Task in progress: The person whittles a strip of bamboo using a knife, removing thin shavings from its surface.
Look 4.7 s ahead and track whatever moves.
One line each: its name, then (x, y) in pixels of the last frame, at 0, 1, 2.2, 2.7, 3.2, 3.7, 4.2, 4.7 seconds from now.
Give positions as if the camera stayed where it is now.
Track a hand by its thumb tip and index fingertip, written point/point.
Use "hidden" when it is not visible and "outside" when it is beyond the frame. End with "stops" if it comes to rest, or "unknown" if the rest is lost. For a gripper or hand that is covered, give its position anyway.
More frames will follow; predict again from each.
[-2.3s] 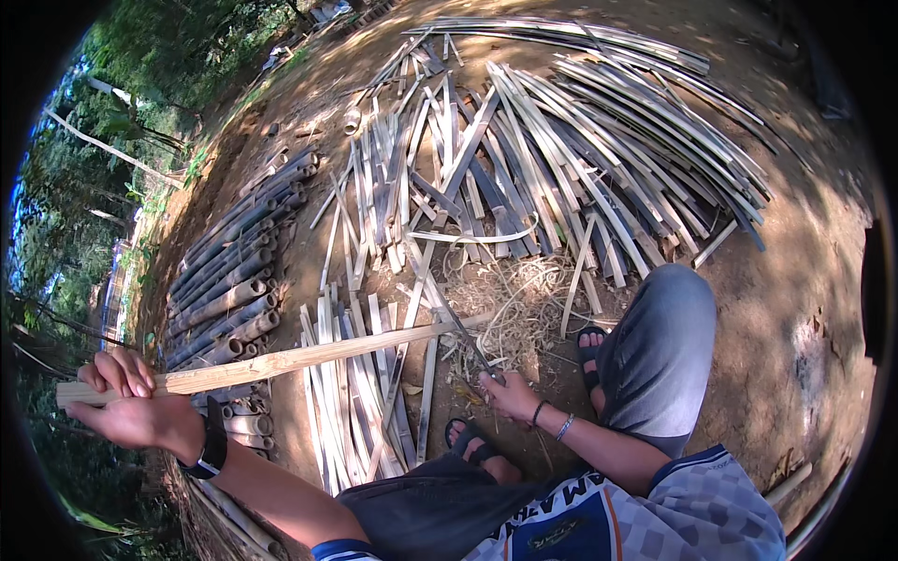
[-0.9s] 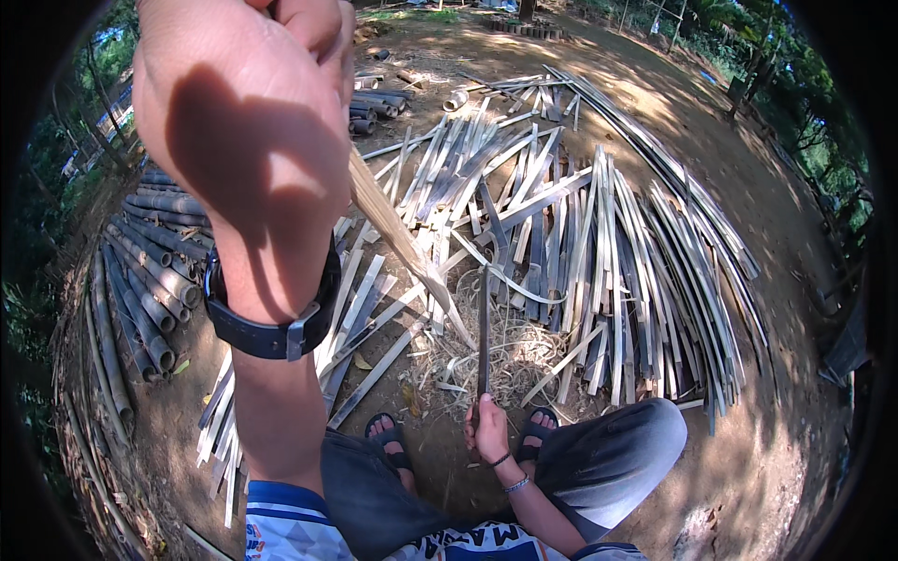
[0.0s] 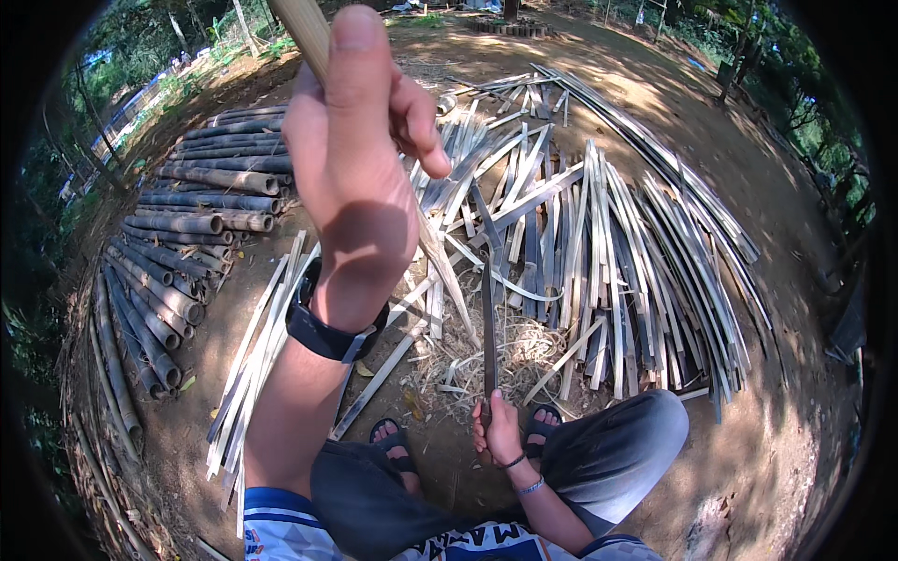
long pale bamboo strip: (429, 241) (517, 245) (520, 248) (518, 252) (512, 264) (439, 280) (328, 351) (353, 340)
long dark machete knife: (488, 339) (493, 333) (510, 323) (521, 316) (521, 322) (475, 339) (438, 365) (463, 345)
left hand: (325, 25)/(393, 72) (408, 110)/(452, 172) (403, 117)/(457, 178) (401, 124)/(456, 182) (407, 123)/(449, 183) (223, 131)/(355, 182) (114, 361)/(194, 345) (144, 345)/(234, 325)
right hand: (499, 391)/(479, 415) (493, 391)/(471, 414) (512, 380)/(483, 405) (518, 377)/(487, 398) (512, 386)/(483, 407) (481, 400)/(461, 422) (449, 411)/(437, 434) (467, 397)/(456, 421)

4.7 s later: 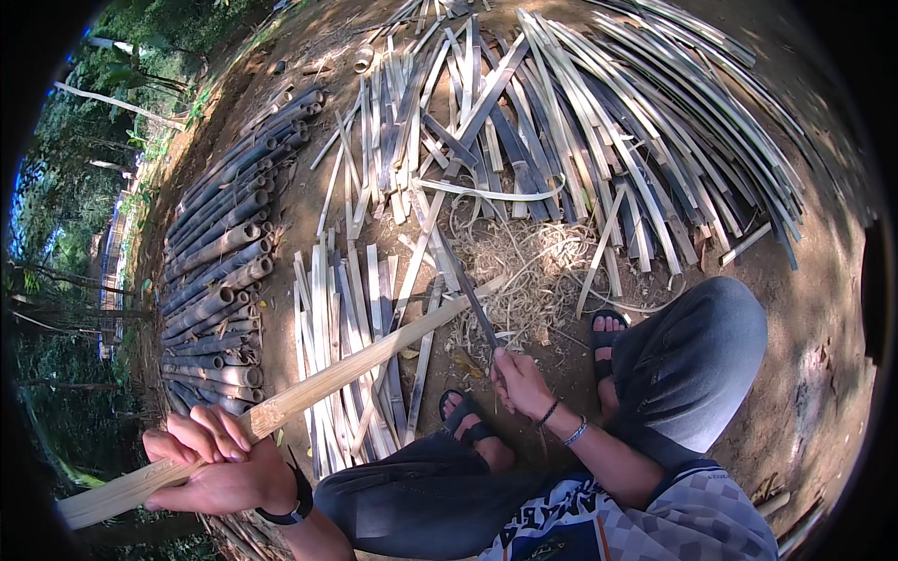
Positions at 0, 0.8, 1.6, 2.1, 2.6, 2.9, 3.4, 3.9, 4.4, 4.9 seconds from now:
long pale bamboo strip: (297, 398) (250, 425) (251, 435) (219, 432) (226, 434) (226, 438) (225, 439) (183, 439) (158, 415) (148, 405)
long dark machete knife: (471, 299) (467, 313) (470, 302) (473, 304) (456, 330) (462, 313) (473, 296) (491, 274) (497, 265) (500, 328)
left hand: (145, 502)/(185, 455) (151, 503)/(189, 452) (161, 493)/(198, 441) (137, 482)/(171, 444) (139, 499)/(173, 453) (142, 503)/(175, 450) (142, 503)/(182, 438) (139, 490)/(187, 421) (114, 446)/(189, 397) (116, 460)/(180, 378)
right hand: (499, 353)/(499, 381) (497, 357)/(495, 387) (508, 358)/(505, 387) (509, 352)/(506, 380) (491, 368)/(491, 396) (490, 366)/(492, 394) (503, 364)/(499, 388) (518, 361)/(506, 386) (528, 353)/(510, 379) (513, 361)/(514, 388)

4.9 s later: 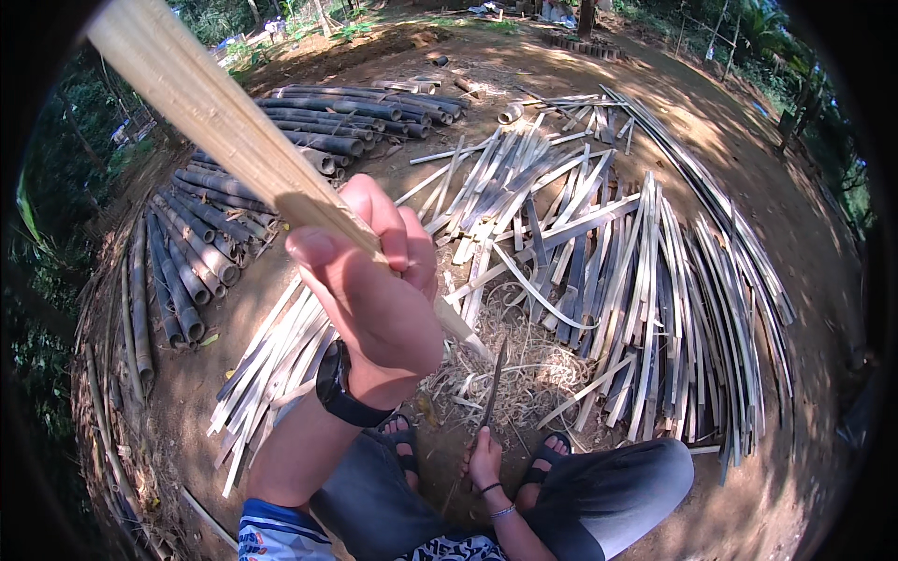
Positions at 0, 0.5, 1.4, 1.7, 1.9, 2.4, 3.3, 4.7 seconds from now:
long pale bamboo strip: (358, 238) (315, 297) (291, 360) (297, 356) (293, 357) (296, 351) (285, 349) (288, 378)
long dark machete knife: (492, 394) (489, 367) (429, 377) (442, 382) (394, 371) (425, 376) (436, 386) (422, 350)
left hand: (258, 242)/(379, 246) (139, 254)/(238, 255) (107, 352)/(165, 350) (109, 340)/(165, 341) (105, 337)/(161, 339) (108, 328)/(163, 333) (108, 326)/(162, 327) (108, 391)/(178, 378)
right hand: (487, 424)/(470, 445) (492, 424)/(471, 444) (428, 421)/(419, 432) (434, 416)/(424, 431) (411, 424)/(407, 438) (428, 421)/(424, 433) (436, 425)/(429, 443) (398, 430)/(412, 419)

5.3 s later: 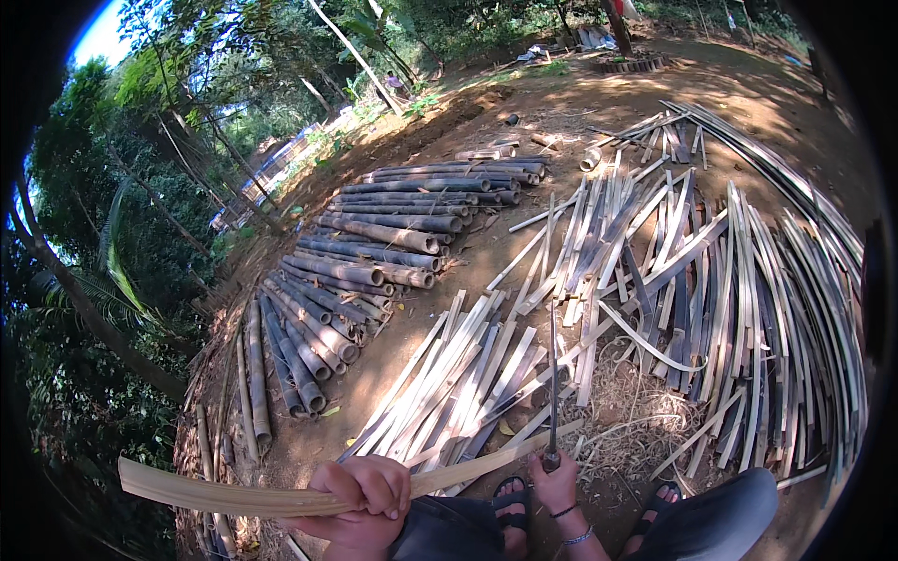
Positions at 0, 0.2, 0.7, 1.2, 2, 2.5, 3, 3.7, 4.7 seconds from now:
long pale bamboo strip: (418, 484) (418, 481) (416, 483) (397, 459) (375, 478) (451, 449) (448, 441) (460, 426) (471, 428)
long dark machete knife: (553, 386) (564, 380) (588, 366) (714, 349) (686, 355) (539, 430) (493, 436) (579, 416) (561, 422)
left hand: (278, 512)/(353, 504) (277, 507)/(354, 499) (278, 510)/(355, 496) (267, 464)/(339, 458) (194, 477)/(235, 496) (303, 440)/(338, 459) (303, 427)/(335, 455) (292, 408)/(329, 439) (294, 417)/(335, 452)
right hand: (533, 456)/(539, 462) (538, 455)/(542, 463) (547, 460)/(551, 463) (659, 438)/(670, 433) (642, 451)/(647, 455) (553, 509)/(558, 505) (525, 510)/(530, 507) (562, 478)/(562, 485) (564, 473)/(564, 482)

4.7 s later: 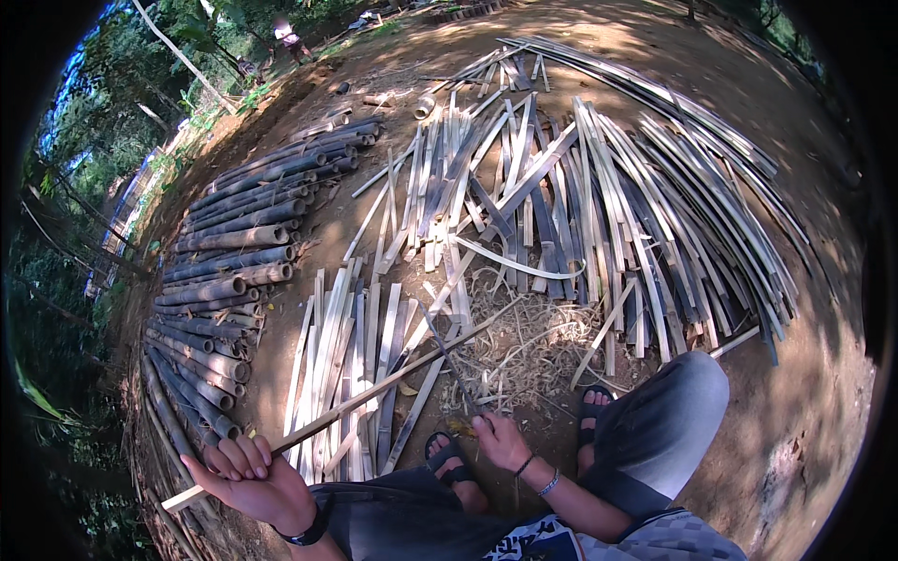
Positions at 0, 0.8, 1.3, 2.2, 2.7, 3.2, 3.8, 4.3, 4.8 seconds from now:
long pale bamboo strip: (348, 405) (343, 407) (334, 426) (327, 427) (326, 442) (328, 429) (338, 422) (343, 417) (330, 437)
long dark machete knife: (453, 366) (454, 354) (466, 343) (465, 354) (462, 350) (453, 357) (455, 367) (473, 340) (453, 379)
left hand: (184, 457)/(233, 479) (188, 455)/(237, 478) (199, 463)/(248, 485) (202, 459)/(253, 482) (213, 472)/(263, 500) (207, 466)/(253, 494) (205, 464)/(247, 495) (203, 462)/(245, 495) (168, 483)/(211, 514)
right hand: (478, 415)/(483, 423) (480, 407)/(486, 420) (488, 407)/(486, 430) (489, 408)/(489, 427) (488, 411)/(489, 434) (491, 421)/(497, 434) (490, 417)/(496, 433) (495, 405)/(501, 421) (485, 420)/(490, 436)

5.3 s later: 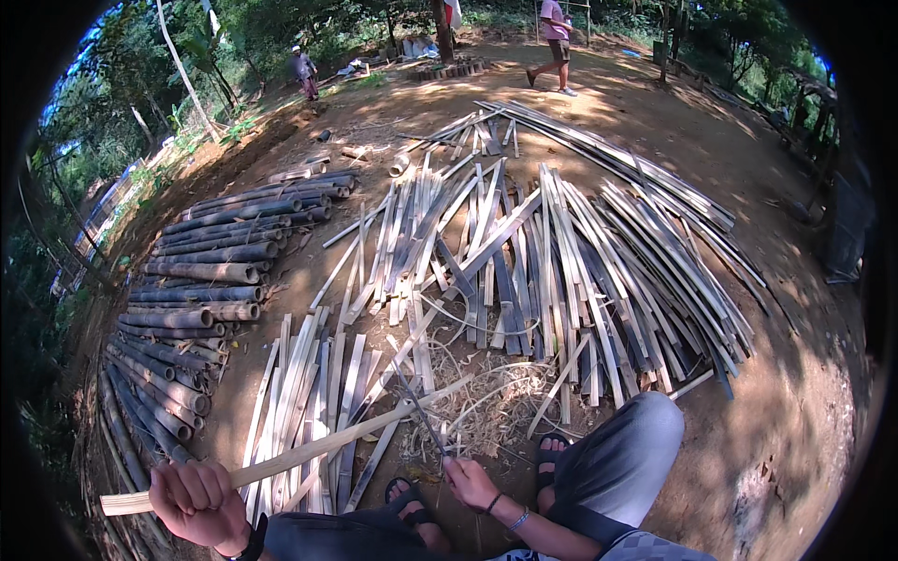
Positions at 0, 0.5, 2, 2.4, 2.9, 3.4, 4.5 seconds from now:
long pale bamboo strip: (302, 453) (301, 454) (332, 487) (344, 476) (336, 472) (340, 468) (354, 466)
long dark machete knife: (424, 417) (443, 399) (379, 436) (385, 437) (437, 408) (429, 428) (448, 394)
left hand: (152, 467)/(188, 505) (148, 468)/(188, 511) outside/(225, 559) outside/(228, 559) outside/(215, 551) outside/(216, 555) outside/(221, 555)
right hand: (449, 458)/(457, 477) (458, 446)/(463, 469) (439, 481)/(447, 493) (450, 480)/(460, 494) (460, 453)/(467, 478) (456, 458)/(464, 481) (468, 432)/(473, 459)

